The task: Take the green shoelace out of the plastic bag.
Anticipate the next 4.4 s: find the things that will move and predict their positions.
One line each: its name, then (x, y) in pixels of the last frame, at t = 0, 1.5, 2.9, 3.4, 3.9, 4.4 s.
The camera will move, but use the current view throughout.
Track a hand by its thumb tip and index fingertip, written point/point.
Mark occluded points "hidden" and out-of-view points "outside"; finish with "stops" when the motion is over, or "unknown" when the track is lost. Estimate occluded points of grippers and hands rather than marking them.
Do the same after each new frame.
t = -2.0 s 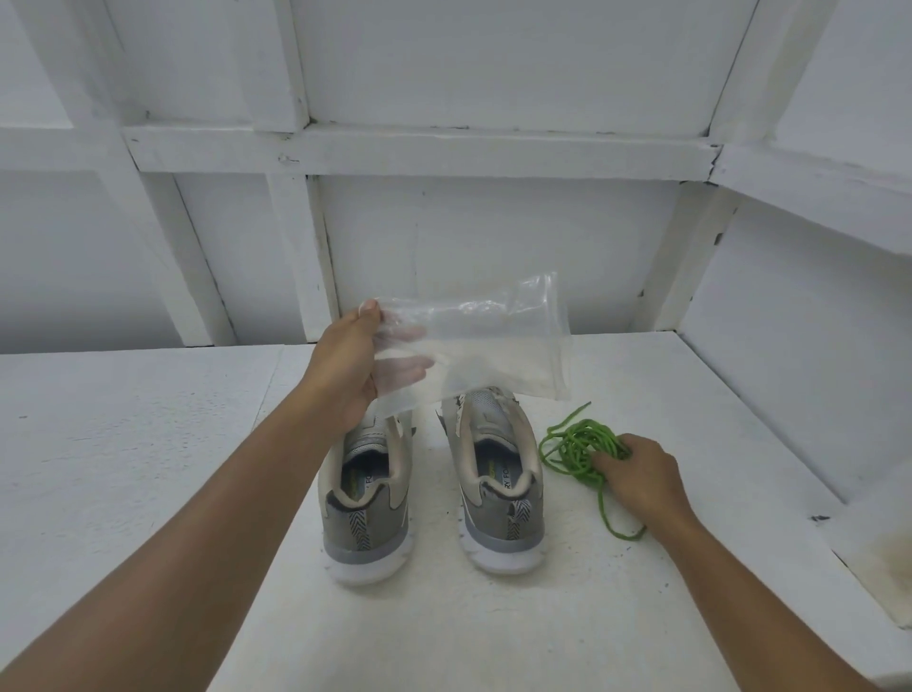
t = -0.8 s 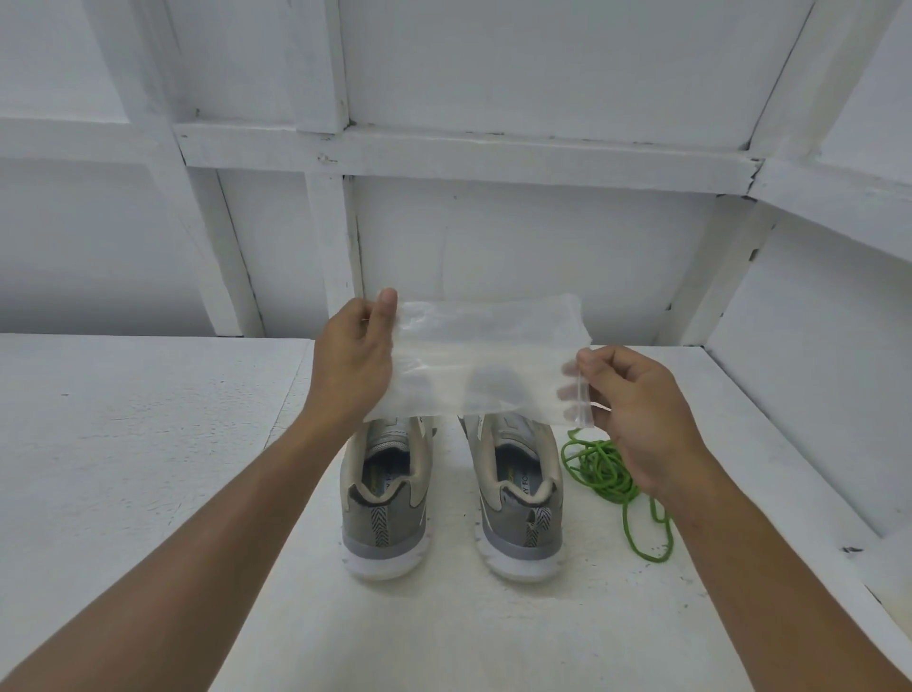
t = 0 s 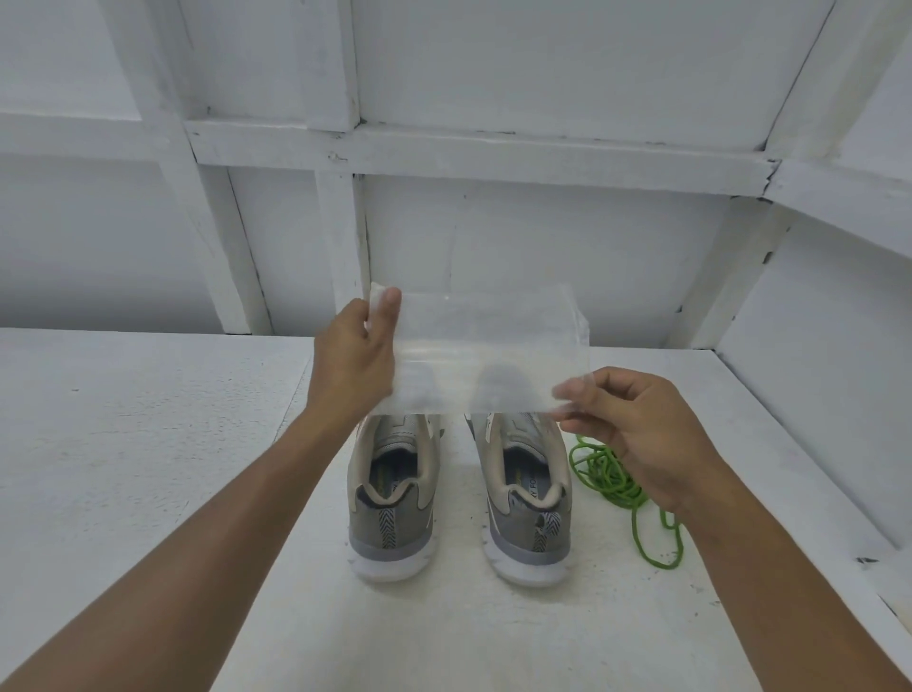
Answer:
clear plastic bag: (482, 351) (493, 338) (500, 303) (548, 270) (627, 250) (621, 329)
left hand: (394, 279)/(386, 332) (564, 257)/(546, 269) (551, 235)/(527, 253) (507, 235)/(472, 224) (569, 324)/(570, 331) (555, 355)/(538, 332)
right hand: (570, 383)/(554, 391) (549, 304)/(571, 277) (590, 306)/(579, 334) (636, 289)/(622, 314) (711, 243)/(697, 266) (676, 346)/(681, 350)

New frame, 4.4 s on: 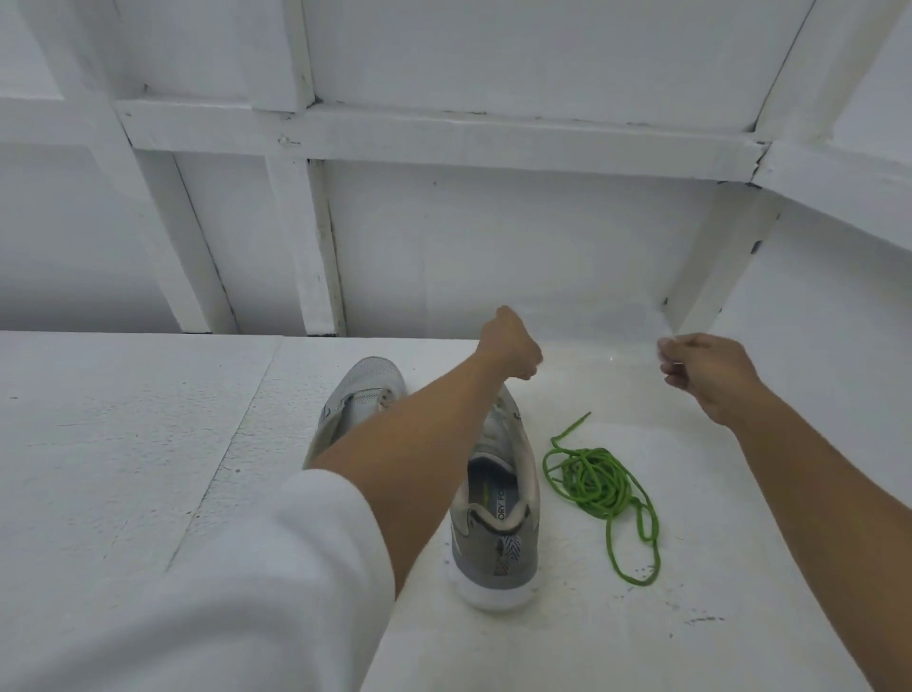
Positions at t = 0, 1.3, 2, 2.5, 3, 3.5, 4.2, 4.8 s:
clear plastic bag: (591, 331) (584, 372) (567, 459) stops
green shoelace: (594, 481) (594, 481) (606, 459) (611, 434) (617, 429) (637, 420) (634, 331) (573, 314)
green shoelace: (598, 487) (598, 487) (602, 506) (569, 608) stops
left hand: (529, 355)/(511, 330) (520, 370)/(525, 355) (605, 432)/(602, 386) (626, 374)/(617, 376) (624, 369)/(629, 356) (633, 378)/(628, 395) (631, 269)/(661, 284) (580, 225)/(606, 236)
right hand: (657, 343)/(661, 349) (614, 400)/(618, 395) (618, 435)/(620, 429) (612, 458)/(622, 452) (641, 414)/(643, 409) (652, 366)/(649, 360) (608, 458)/(591, 442) (632, 389)/(618, 397)

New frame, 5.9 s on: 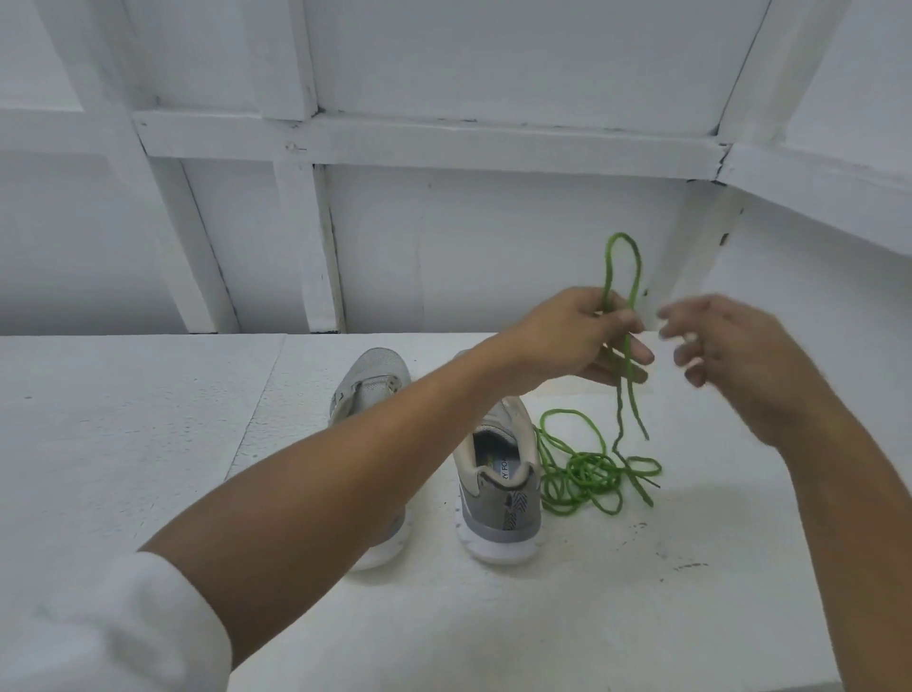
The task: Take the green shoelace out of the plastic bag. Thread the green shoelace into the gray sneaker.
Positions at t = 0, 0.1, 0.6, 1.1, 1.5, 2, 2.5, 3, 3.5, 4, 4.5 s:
green shoelace: (624, 350) (627, 323) (631, 364) (612, 232) (613, 367) (569, 262) (453, 339) (446, 379) (416, 401) (409, 416) (402, 433)
left hand: (628, 316)/(637, 333) (621, 288)/(634, 305) (638, 423)/(649, 409) (613, 192)/(613, 218) (632, 395)/(633, 401) (559, 228)/(564, 267) (436, 292)/(429, 321) (418, 401)/(417, 395) (404, 350)/(415, 348) (376, 276)/(387, 275) (324, 271)/(332, 264)
right hand: (665, 315)/(655, 318) (623, 438)/(613, 410) (644, 321)/(635, 306) (591, 418)/(583, 431) (648, 262)/(607, 296) (544, 452)/(555, 464) (616, 365)/(598, 365) (471, 242)/(430, 244) (429, 282)/(409, 232) (389, 374)/(394, 288) (385, 420)/(405, 415)

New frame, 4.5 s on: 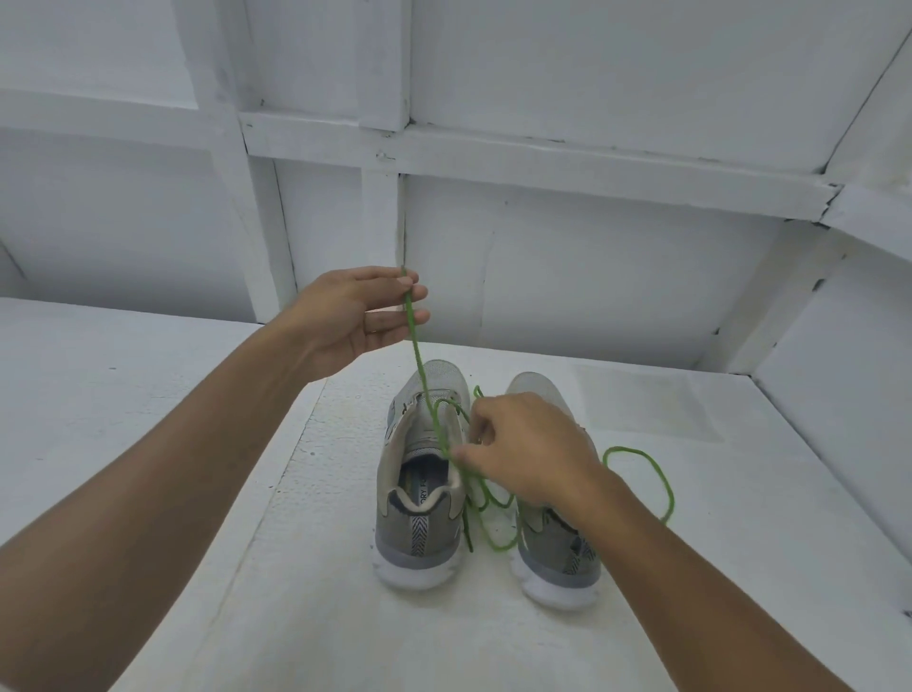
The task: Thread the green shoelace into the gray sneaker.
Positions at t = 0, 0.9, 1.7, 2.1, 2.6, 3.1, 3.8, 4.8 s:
green shoelace: (470, 457) (479, 480) (486, 490) (484, 506) (478, 491) stops
left hand: (412, 284)/(418, 277) (449, 295)/(454, 301) (444, 383)/(422, 362) (404, 414)/(423, 413) (404, 412)/(398, 384) (432, 392)/(430, 391) (435, 393)/(434, 391) (411, 361)/(406, 369)
right hand: (453, 440)/(473, 437) (500, 448)/(505, 448) (452, 390)/(475, 387) (449, 418)/(465, 432) (444, 380)/(447, 393) (459, 385)/(462, 393) (451, 387)/(455, 392) (445, 386)/(442, 387)

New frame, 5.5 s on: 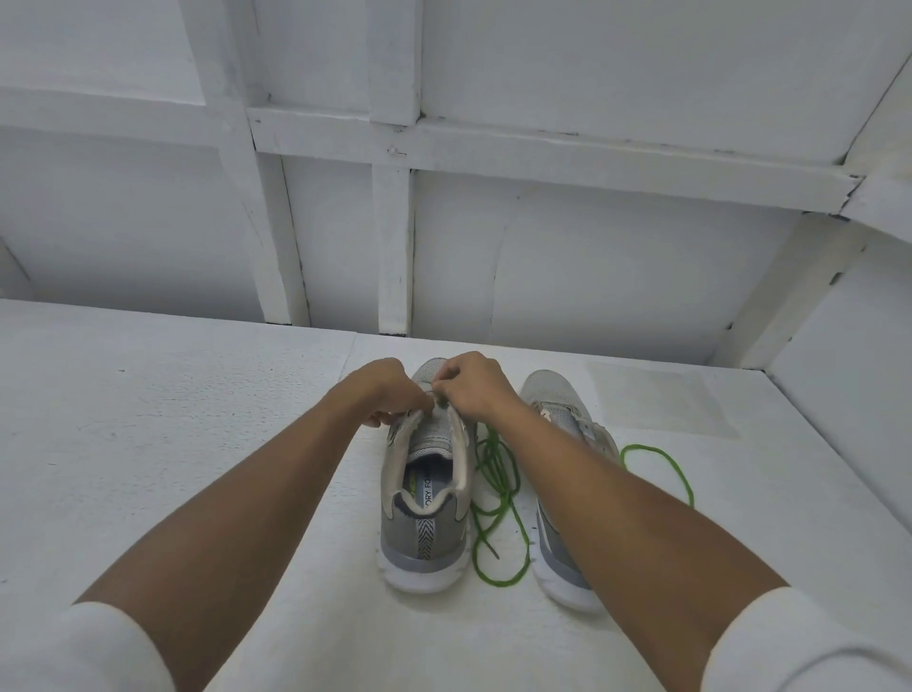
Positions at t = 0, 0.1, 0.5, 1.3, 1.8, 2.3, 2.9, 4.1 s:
green shoelace: (496, 488) (496, 487) (494, 492) (492, 498) (493, 493) (429, 394) stops
left hand: (432, 407)/(408, 409) (414, 401)/(408, 401) (393, 407)/(411, 402) (412, 393)/(418, 402) (410, 391)/(409, 403) (275, 285)/(275, 276) (320, 326)/(310, 322) (373, 375)/(375, 366)
right hand: (439, 388)/(431, 392) (441, 392)/(432, 395) (437, 399)/(431, 399) (431, 396)/(426, 394) (418, 390)/(441, 383) (462, 417)/(466, 408) (464, 414)/(464, 413) (461, 416)/(461, 417)

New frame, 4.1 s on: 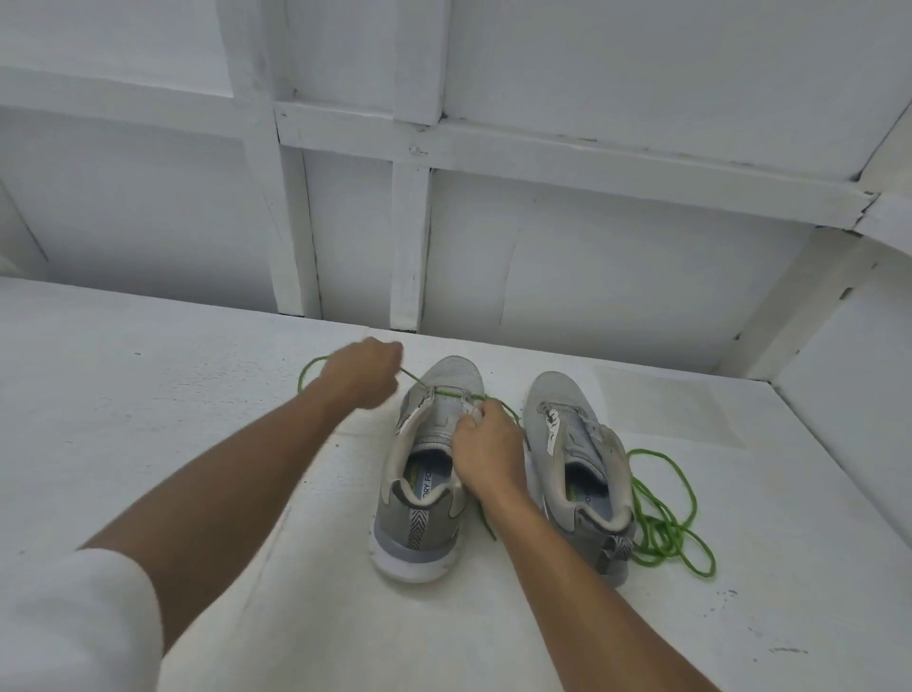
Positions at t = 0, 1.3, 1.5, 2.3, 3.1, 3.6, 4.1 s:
green shoelace: (435, 388) (455, 391) (459, 391) (446, 390) (450, 393) (466, 394) (467, 395)
left hand: (386, 369)/(387, 360) (416, 385)/(406, 385) (415, 386)/(408, 385) (399, 385)/(397, 393) (444, 381)/(443, 377) (455, 391)/(455, 390) (457, 400)/(457, 394)
right hand: (472, 412)/(471, 413) (520, 371)/(508, 354) (484, 367)/(495, 377) (468, 401)/(471, 401) (469, 410)/(466, 405) stops

